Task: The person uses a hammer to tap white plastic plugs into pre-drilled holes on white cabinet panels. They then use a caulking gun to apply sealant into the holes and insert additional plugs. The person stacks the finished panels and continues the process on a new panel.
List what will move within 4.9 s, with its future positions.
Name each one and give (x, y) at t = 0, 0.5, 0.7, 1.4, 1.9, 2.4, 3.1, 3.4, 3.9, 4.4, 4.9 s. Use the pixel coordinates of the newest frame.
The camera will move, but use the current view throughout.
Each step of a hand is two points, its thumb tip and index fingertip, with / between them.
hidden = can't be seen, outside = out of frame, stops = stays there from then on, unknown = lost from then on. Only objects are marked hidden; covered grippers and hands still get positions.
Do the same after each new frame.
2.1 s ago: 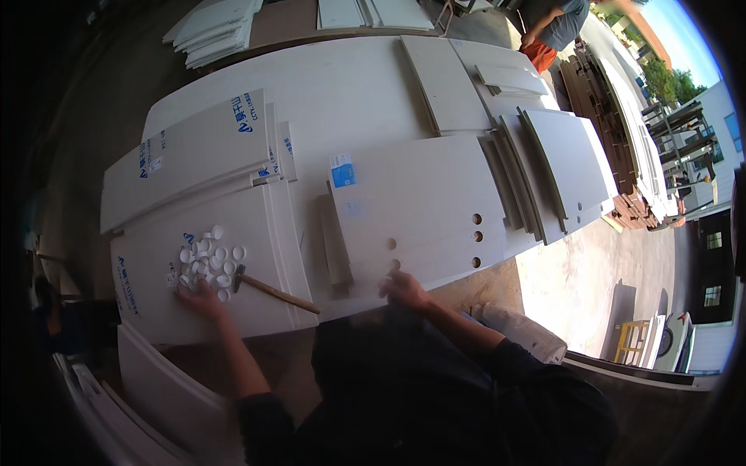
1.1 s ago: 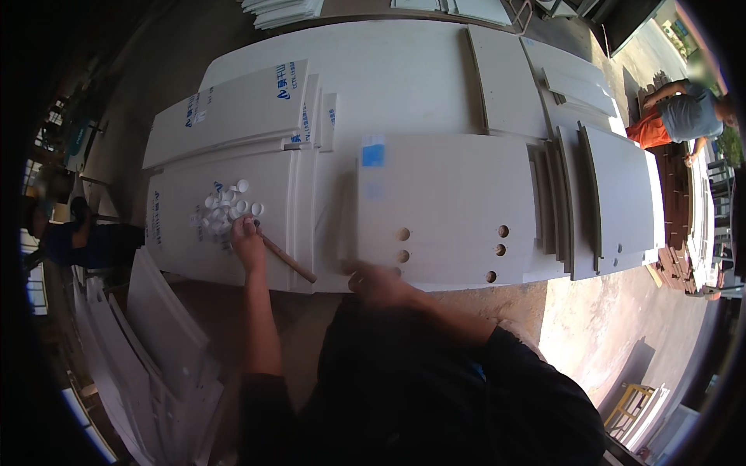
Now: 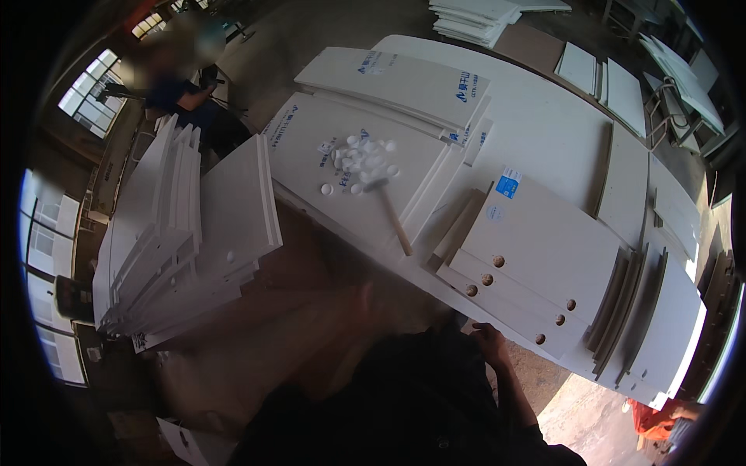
yellow caulking gun: hidden hidden hidden (134, 352) (134, 352) (142, 336) (137, 359) (147, 393) (190, 428) (240, 407) (376, 438)
left hand: (375, 308)/(366, 291) (335, 375)/(335, 375) (300, 364)/(302, 362) (299, 429)/(306, 428) (237, 420)/(240, 418) (208, 407)/(212, 405) (205, 391)/(209, 390) (208, 390)/(215, 391) (209, 427)/(219, 432) (273, 379)/(273, 382) (412, 409)/(417, 413)
right hand: (472, 334)/(473, 329) (341, 342)/(341, 337) (290, 363)/(292, 356) (194, 368)/(196, 364) (159, 369)/(159, 360) (144, 338)/(148, 327) (141, 360)/(145, 359) (154, 398)/(158, 396) (192, 425)/(200, 434) (259, 437)/(273, 435) (361, 454)/(374, 450)

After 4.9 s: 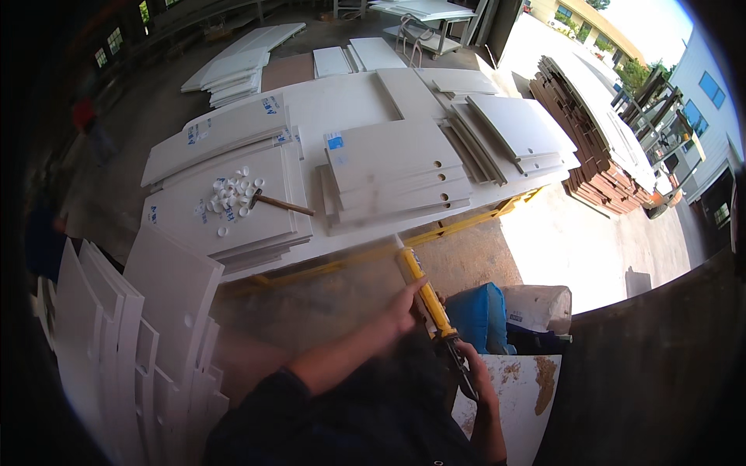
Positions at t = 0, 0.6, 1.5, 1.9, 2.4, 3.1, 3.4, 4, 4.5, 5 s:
yellow caulking gun: (434, 308) (436, 171) (416, 147) (470, 149) (482, 161) (493, 158) (487, 176) (486, 163) (434, 169) (423, 166)
left hand: (425, 280)/(433, 287) (412, 176)/(419, 181) (399, 169)/(408, 171) (457, 157)/(465, 163) (469, 166)/(476, 173) (477, 165)/(485, 171) (473, 182)/(480, 188) (473, 175)/(480, 182) (416, 184)/(425, 187) (409, 184)/(416, 185)
right hand: (451, 365)/(452, 347) (463, 206)/(461, 206) (468, 141)/(446, 167) (498, 183)/(498, 178) (502, 191)/(502, 190) (518, 181)/(514, 185) (507, 207)/(509, 204) (530, 169)/(509, 183) (471, 200)/(467, 195) (462, 188)/(457, 190)

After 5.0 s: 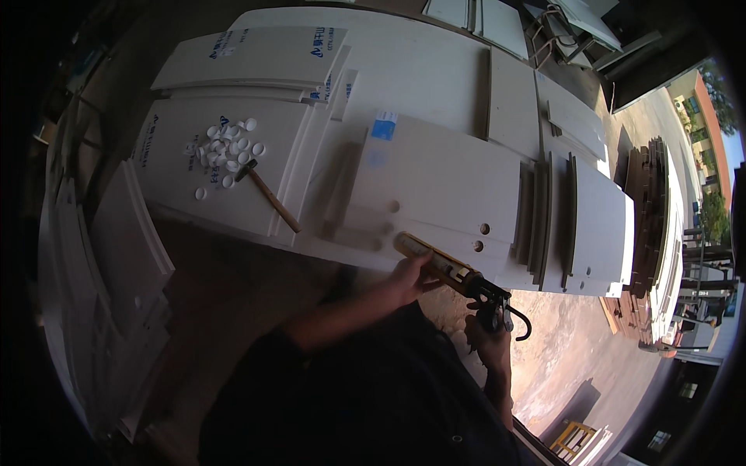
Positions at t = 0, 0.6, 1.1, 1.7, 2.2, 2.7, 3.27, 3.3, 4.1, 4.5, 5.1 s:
yellow caulking gun: (451, 271) (443, 283) (440, 284) (503, 311) (512, 322) (523, 319) (484, 204) (473, 195) (454, 164) stops
white plastic plug: hidden hidden hidden hidden hidden hidden hidden hidden (299, 153) (396, 225) (399, 205)
left hand: (431, 252)/(439, 257) (423, 264)/(433, 267) (419, 263)/(428, 266) (481, 290)/(486, 296) (496, 301)/(498, 310) (499, 298)/(502, 308) (449, 239)/(449, 234) (434, 236)/(434, 230) (303, 167)/(301, 161) (388, 242)/(391, 221) (368, 243)/(368, 209)
right hand: (476, 319)/(472, 309) (470, 329)/(471, 318) (464, 327)/(465, 318) (508, 361)/(511, 351) (502, 366)/(505, 361) (549, 363)/(522, 352) (523, 242)/(504, 233) (515, 231)/(497, 224) (440, 239)/(440, 233) (393, 226)/(395, 225) (398, 205)/(404, 203)

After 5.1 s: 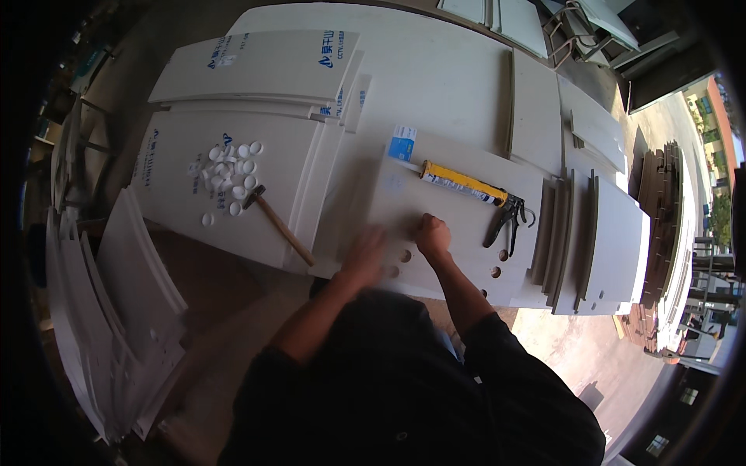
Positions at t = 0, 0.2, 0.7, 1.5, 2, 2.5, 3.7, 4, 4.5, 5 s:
white plastic plug: hidden hidden hidden (463, 275) (523, 241) (517, 232) (504, 253) stops
white plastic plug: hidden hidden hidden hidden hidden hidden hidden hidden (241, 140) (404, 268)
left hand: (384, 268)/(383, 234) (387, 271)/(385, 238) (275, 164)/(268, 157) (427, 284)/(441, 267) (381, 262)/(382, 237) (363, 271)/(362, 250) (369, 265)/(367, 243) (254, 164)/(243, 154) (251, 153)/(246, 136) (386, 278)/(390, 251)
right hand: (415, 227)/(421, 226) (412, 229)/(419, 225) (420, 230)/(426, 227) (463, 267)/(460, 268) (515, 238)/(515, 237) (515, 231)/(513, 231) (501, 254)/(510, 255) (495, 263)/(494, 267) (434, 269)/(434, 266) (410, 268)/(408, 265)

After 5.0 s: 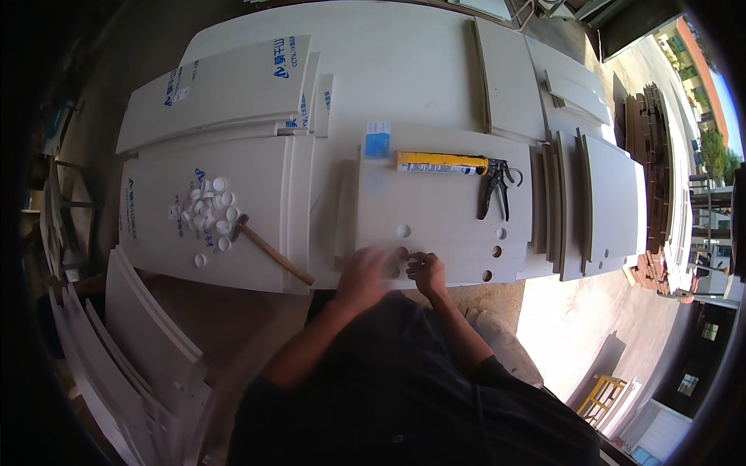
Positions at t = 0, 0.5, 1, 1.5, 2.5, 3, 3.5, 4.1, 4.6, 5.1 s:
white plastic plug: (403, 266) (409, 252) (410, 251) (405, 256) stops
white plastic plug: hidden hidden hidden hidden (215, 171) (438, 275) (496, 252) stops
left hand: (387, 280)/(385, 253) (376, 291)/(373, 272) (372, 295)/(369, 279) (369, 293)/(366, 273) (218, 172)/(215, 172) (423, 279)/(416, 266) (373, 284)/(369, 275) (365, 279)/(360, 271) (212, 183)/(203, 180) (223, 170)/(225, 169)
right hand: (409, 262)/(407, 260) (409, 250)/(414, 249) (407, 250)/(414, 254) (407, 273)/(408, 259) (412, 274)/(417, 257) (446, 266)/(446, 255) (493, 248)/(499, 253) (492, 246)/(503, 247) (434, 268)/(436, 271) (433, 269)/(436, 271)

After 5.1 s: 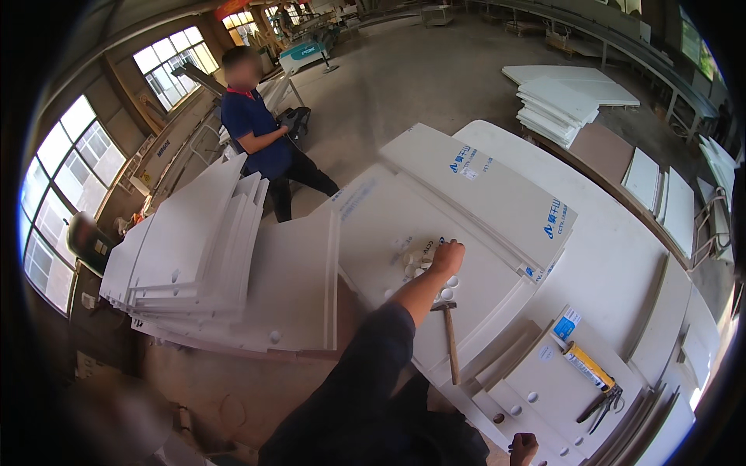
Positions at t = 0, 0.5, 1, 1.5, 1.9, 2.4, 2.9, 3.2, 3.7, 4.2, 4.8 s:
left hand: (454, 253)/(455, 252) (514, 377)/(516, 374) (489, 433)/(498, 430) (484, 434)/(506, 425) (476, 419)/(493, 405) (470, 416)/(489, 400) (487, 422)/(508, 412) (486, 414)/(497, 405) (485, 420)/(503, 416) (464, 422)/(483, 415) (472, 421)/(486, 412)
right hand: (517, 436)/(517, 438) (522, 416)/(524, 407) (501, 432)/(498, 432) (535, 462)/(534, 465) (532, 464)/outside (531, 461)/outside (492, 423)/(489, 422) (497, 417)/(497, 415) (492, 421)/(491, 422) (496, 419)/(497, 420) (506, 430)/(505, 433)

